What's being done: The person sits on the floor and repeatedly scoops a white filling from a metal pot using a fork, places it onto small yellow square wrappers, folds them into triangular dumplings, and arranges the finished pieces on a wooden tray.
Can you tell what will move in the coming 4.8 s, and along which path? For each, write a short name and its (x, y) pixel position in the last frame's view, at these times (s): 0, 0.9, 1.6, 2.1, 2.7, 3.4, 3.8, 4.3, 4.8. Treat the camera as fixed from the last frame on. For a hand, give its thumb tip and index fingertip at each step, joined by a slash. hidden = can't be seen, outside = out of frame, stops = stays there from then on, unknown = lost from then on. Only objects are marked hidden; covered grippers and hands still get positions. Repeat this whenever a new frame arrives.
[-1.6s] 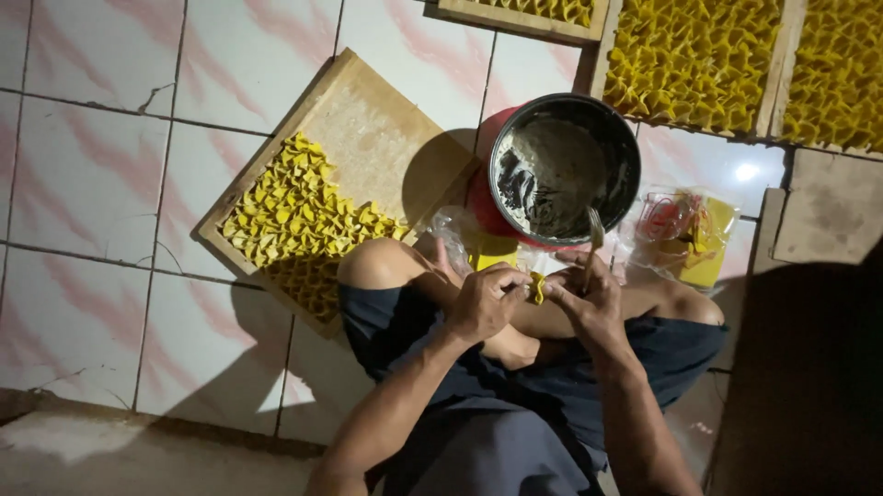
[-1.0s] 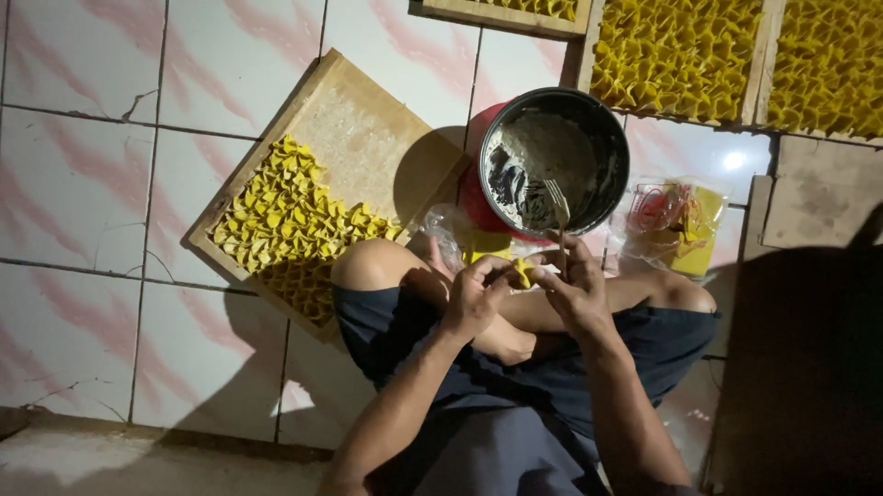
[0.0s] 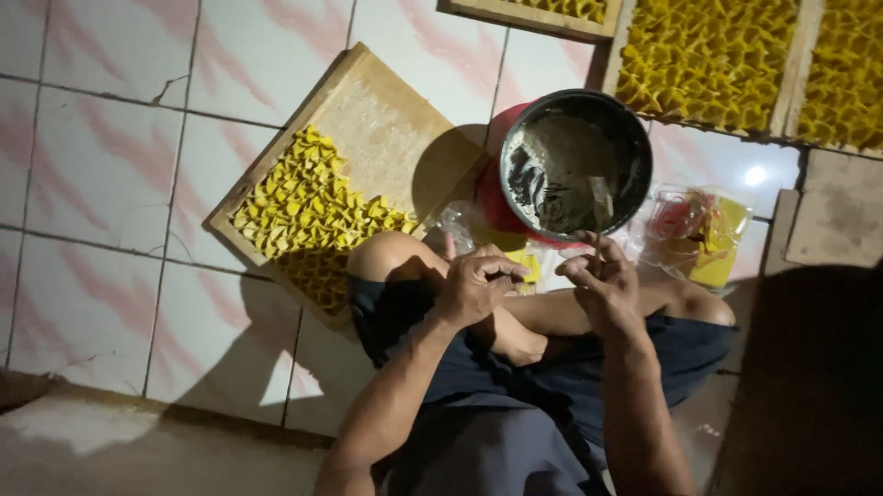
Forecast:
metal fork: (600, 225) (592, 206) (594, 206) (602, 209) (626, 232) (603, 250) (598, 234) (572, 197) (559, 186)
folded yellow dumpling: (516, 280) (353, 168) (343, 172) hidden hidden hidden hidden hidden hidden
yellow dumpling wrapper: hidden (498, 253) (498, 253) (498, 253) (504, 244) (507, 251) (499, 255) (502, 252) (502, 227)
left hand: (529, 281)/(531, 272) (353, 172)/(358, 165) (340, 178)/(344, 179) (392, 171)/(390, 150) (509, 267)/(503, 257) (495, 238)/(489, 237) (499, 247)/(489, 240) (499, 238)/(495, 251) (493, 220)/(489, 228)
right hand: (565, 269)/(580, 233) (564, 240)/(572, 221) (568, 238)/(574, 220) (572, 240)/(581, 221) (596, 262)/(604, 242) (579, 278)/(582, 259) (594, 266)/(595, 244) (573, 201)/(574, 206) (560, 145)/(558, 152)

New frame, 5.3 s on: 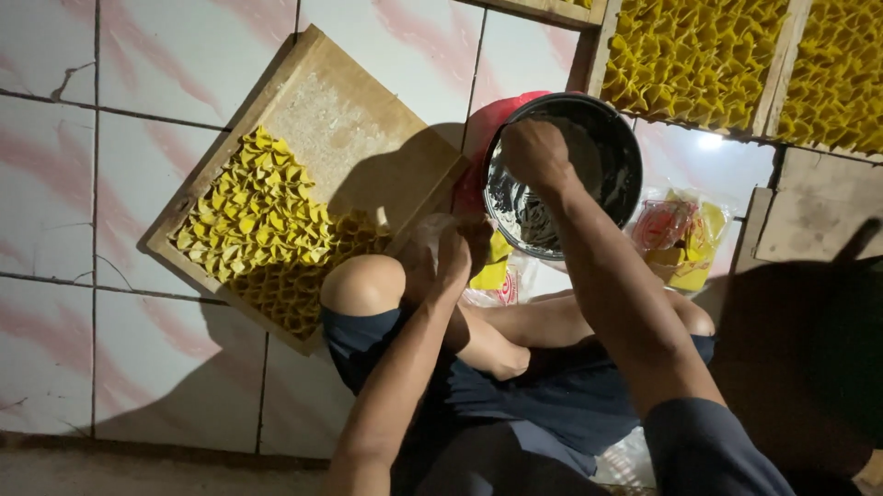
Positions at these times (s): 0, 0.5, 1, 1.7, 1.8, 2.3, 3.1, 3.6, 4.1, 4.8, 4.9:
metal fork: (531, 184) (516, 172) (580, 231) (564, 251) (563, 253) (558, 254) (548, 246) (556, 254) (575, 239) (568, 225) (561, 226)
yellow dumpling wrapper: (479, 241) (483, 240) (481, 241) (530, 219) (526, 216) (529, 224) (519, 227) (517, 229) (471, 207) (487, 200) (486, 200)
left hand: (459, 233)/(465, 231) (472, 238)/(473, 226) (472, 215)/(471, 209) (498, 200)/(496, 198) (490, 201)/(492, 196) (497, 208)/(504, 202) (489, 205)/(492, 201) (475, 202)/(485, 206) (442, 185)/(445, 188) (457, 180)/(460, 189) (458, 183)/(463, 192)
right hand: (512, 150)/(516, 158) (511, 205)/(513, 213) (612, 249)/(596, 240) (566, 284)/(572, 264) (572, 283)/(577, 265) (577, 278)/(569, 267) (555, 277)/(561, 255) (568, 288)/(575, 268) (594, 255)/(585, 243) (582, 232)/(581, 237) (576, 231)/(575, 237)

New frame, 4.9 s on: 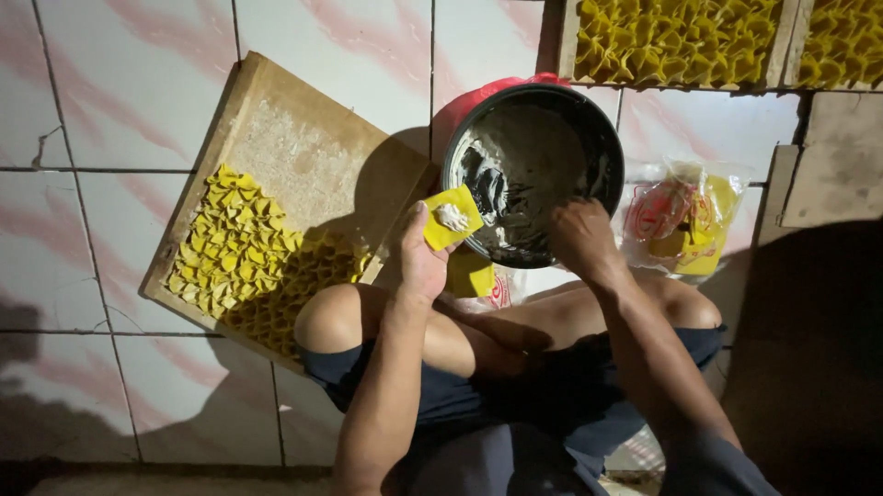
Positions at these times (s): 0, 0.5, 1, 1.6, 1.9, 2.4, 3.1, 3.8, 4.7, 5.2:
metal fork: (544, 225) (534, 230) (541, 251) (538, 278) (584, 262) (605, 295) (604, 324) (611, 319) (596, 293) (586, 277)
yellow dumpling wrapper: (450, 218) (450, 221) (444, 223) (492, 242) (481, 246) (527, 324) (543, 335) stops
left hand: (419, 202)/(428, 209) (426, 207)/(435, 210) (412, 208)/(426, 208) (451, 233)/(464, 222) (444, 234)/(455, 229) (518, 322)/(524, 323) (539, 344)/(540, 334) (536, 348)/(536, 347) (528, 343)/(528, 332) (529, 338)/(554, 342)
right hand: (560, 230)/(561, 235) (545, 241)/(552, 245) (571, 271)/(560, 254) (548, 298)/(553, 283) (578, 297)/(583, 280) (548, 313)/(558, 304) (549, 337)/(561, 341) (548, 335)/(559, 325) (551, 329)/(571, 293) (547, 320)/(566, 287)

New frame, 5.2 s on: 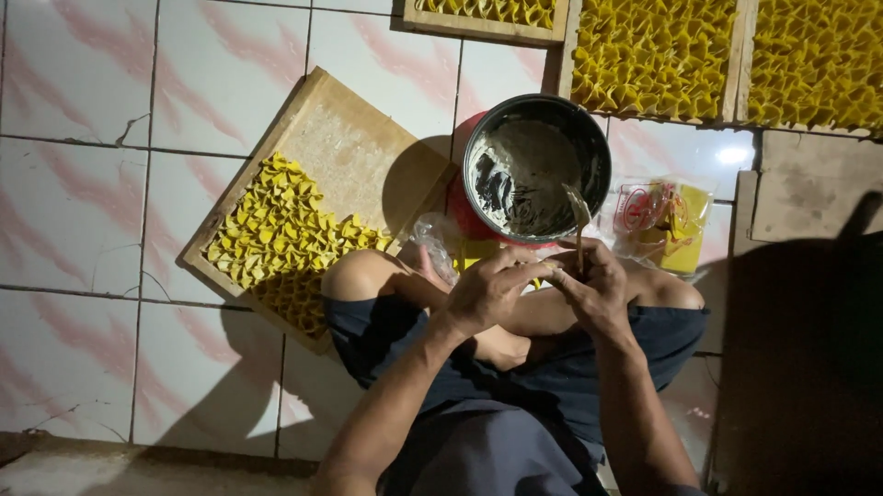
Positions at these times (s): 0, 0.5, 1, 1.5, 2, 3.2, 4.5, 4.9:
metal fork: (579, 231) (562, 230) (564, 233) (564, 221) (556, 214) (585, 228) (576, 251) (577, 249)
yellow dumpling wrapper: (539, 276) (529, 256) (495, 259) (314, 181) (335, 202) hidden hidden hidden
left hand: (531, 273)/(552, 269) (522, 265)/(520, 253) (497, 260)/(499, 253) (314, 185)/(312, 181) (334, 206)/(339, 203) (489, 271)/(493, 259) (482, 270)/(483, 259) (480, 281)/(482, 281)
right hand: (547, 269)/(562, 243) (540, 268)/(546, 250) (534, 265)/(542, 248) (540, 253)/(547, 242) (535, 245)/(539, 238) (560, 259)/(564, 249) (557, 276)/(559, 267) (557, 273)/(559, 265)

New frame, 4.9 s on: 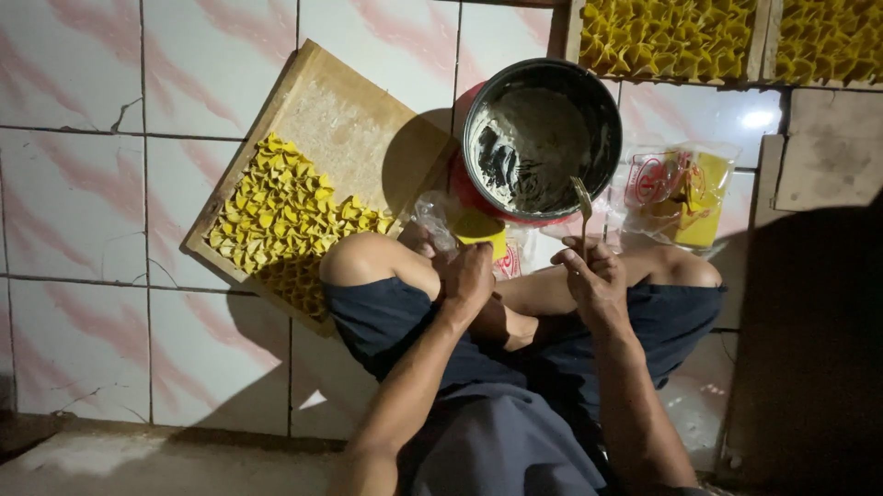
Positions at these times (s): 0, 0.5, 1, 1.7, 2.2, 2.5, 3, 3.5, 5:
metal fork: (585, 223) (587, 222) (577, 225) (538, 223) (555, 215) (552, 220) (553, 218) (590, 219) (571, 160)
yellow dumpling wrapper: (481, 234) (497, 244) (505, 246) (501, 252) (509, 256) (508, 250) (500, 256) (447, 248) (487, 240)
yellow square wrapper: hidden hidden hidden hidden (522, 263) (523, 266) (527, 267) (546, 264) hidden
left hand: (485, 259)/(487, 258) (488, 232)/(486, 238) (496, 248)/(495, 248) (498, 252)/(500, 250) (507, 250)/(501, 233) (496, 239)/(500, 235) (482, 237)/(488, 234) (434, 224)/(440, 222) (470, 226)/(476, 227)
right hand: (564, 249)/(566, 240) (567, 248)/(568, 241) (556, 251)/(558, 245) (511, 256)/(525, 242) (526, 256)/(540, 229) (525, 260)/(532, 257) (531, 247)/(532, 256) (560, 251)/(573, 267) (588, 158)/(592, 161)

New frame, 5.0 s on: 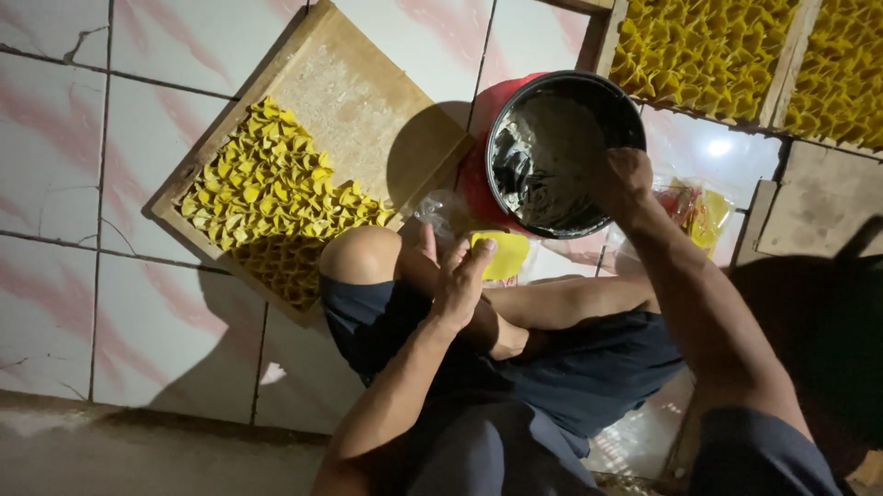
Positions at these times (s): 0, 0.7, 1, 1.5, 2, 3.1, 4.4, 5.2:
metal fork: (586, 179) (594, 201) (567, 231) (586, 241) (566, 238) (629, 258) (622, 269) (620, 248)
yellow dumpling wrapper: (499, 254) (492, 225) (526, 218) (509, 219) (517, 232) (563, 272) (559, 288) (555, 284)
left hand: (485, 237)/(488, 238) (471, 210)/(477, 211) (504, 197)/(503, 193) (486, 199)/(496, 195) (497, 215)/(500, 205) (557, 297)/(555, 265) (551, 287)/(557, 285) (547, 286)/(552, 278)
right hand: (605, 180)/(607, 182) (643, 211)/(612, 196) (594, 258)/(599, 244) (600, 272)/(596, 257) (581, 263)/(574, 261) (589, 273)/(599, 277) (561, 289)/(585, 268) (569, 284)/(598, 251)

